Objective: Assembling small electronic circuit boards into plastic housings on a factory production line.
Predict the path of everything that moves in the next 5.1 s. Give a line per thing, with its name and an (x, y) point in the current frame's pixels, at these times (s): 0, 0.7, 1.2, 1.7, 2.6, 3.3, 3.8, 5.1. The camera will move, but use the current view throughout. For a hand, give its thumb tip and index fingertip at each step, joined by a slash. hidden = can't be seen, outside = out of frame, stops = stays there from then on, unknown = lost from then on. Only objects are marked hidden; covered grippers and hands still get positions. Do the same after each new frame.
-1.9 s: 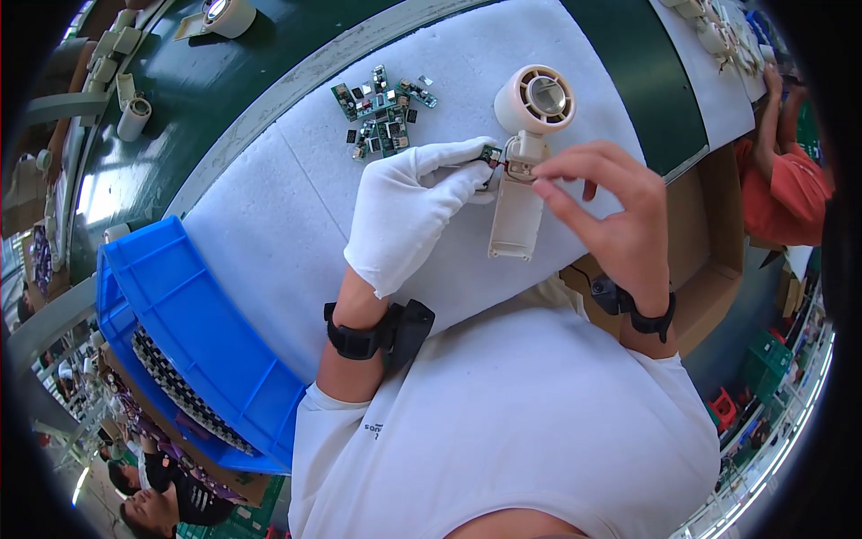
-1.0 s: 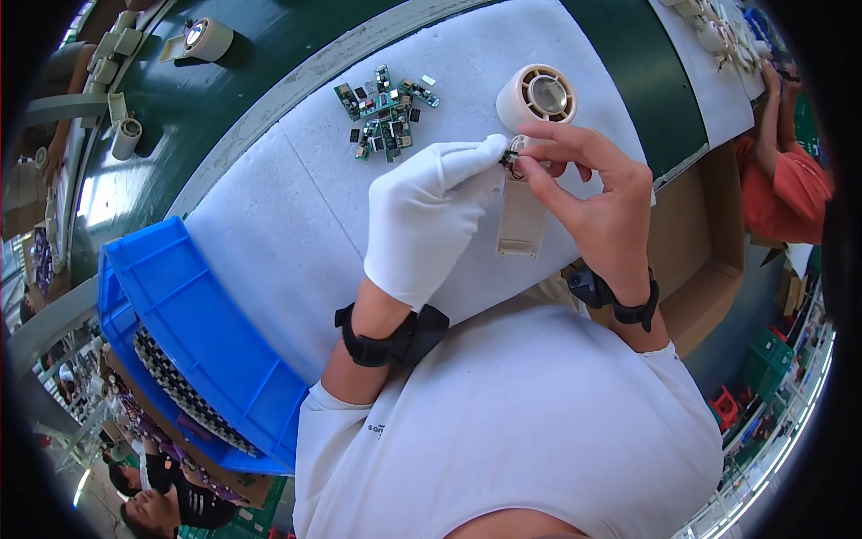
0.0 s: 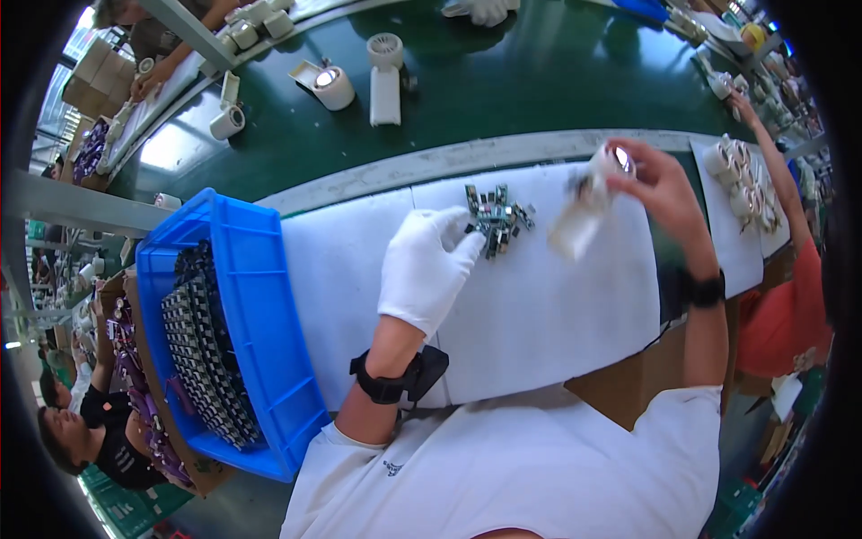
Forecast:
white handheld fan housing: (594, 193) (487, 51) stops
small green circuit board: (578, 183) (484, 35) stops
white handheld fan housing: hidden (723, 80) (723, 80) (723, 80) (650, 60) (636, 239) (636, 238) (646, 214)
small green circuit board: hidden (461, 224) (479, 220) (417, 235) (411, 229) (619, 305) (624, 317) (627, 215)
left hand: (474, 238)/(467, 214) (458, 233)/(462, 212) (468, 237)/(474, 214) (411, 239)/(409, 224) (410, 232)/(403, 213) (609, 314)/(624, 296) (612, 326)/(627, 310) (624, 230)/(625, 200)
right hand: (610, 178)/(608, 141) (625, 112)/(623, 109) (686, 119)/(686, 116) (695, 87)/(715, 76) (678, 94)/(672, 61) (633, 270)/(625, 257) (630, 271)/(630, 260) (641, 228)/(642, 216)

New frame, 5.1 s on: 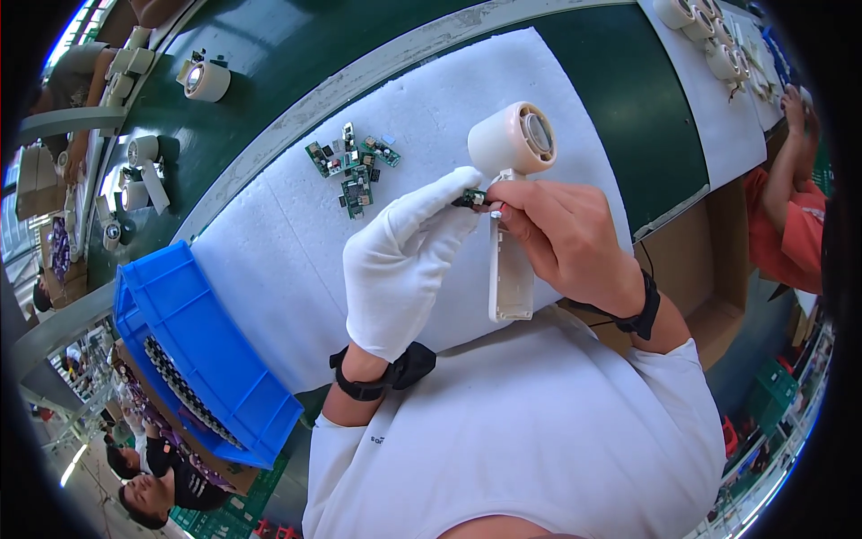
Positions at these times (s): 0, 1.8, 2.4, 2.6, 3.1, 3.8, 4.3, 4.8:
small green circuit board: (470, 199) (478, 211) (482, 205) (488, 208) (486, 198) (482, 202) (471, 193) (465, 188)
left hand: (465, 224)/(462, 176) (462, 226)/(470, 200) (464, 222)/(473, 194) (472, 227)/(481, 199) (475, 219)/(486, 189) (477, 222)/(483, 189) (467, 211)/(474, 183) (460, 206)/(468, 181)
right hand: (501, 212)/(494, 197) (485, 227)/(492, 215) (483, 219)/(495, 211) (493, 220)/(501, 218) (495, 207)/(502, 206) (496, 209)/(500, 206) (486, 216)/(492, 210) (478, 226)/(485, 212)

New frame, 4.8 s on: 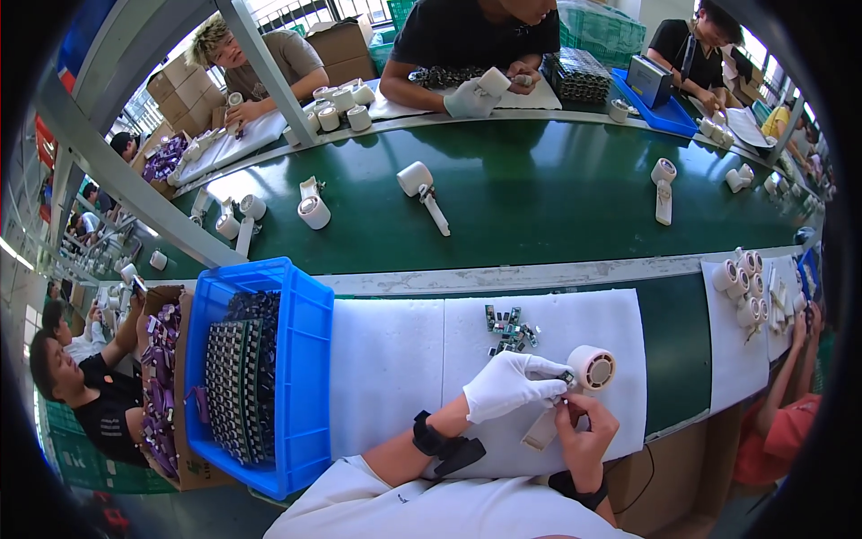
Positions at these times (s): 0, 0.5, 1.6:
right hand: (560, 405)/(568, 398) (557, 404)/(565, 397) (574, 389)/(575, 388)

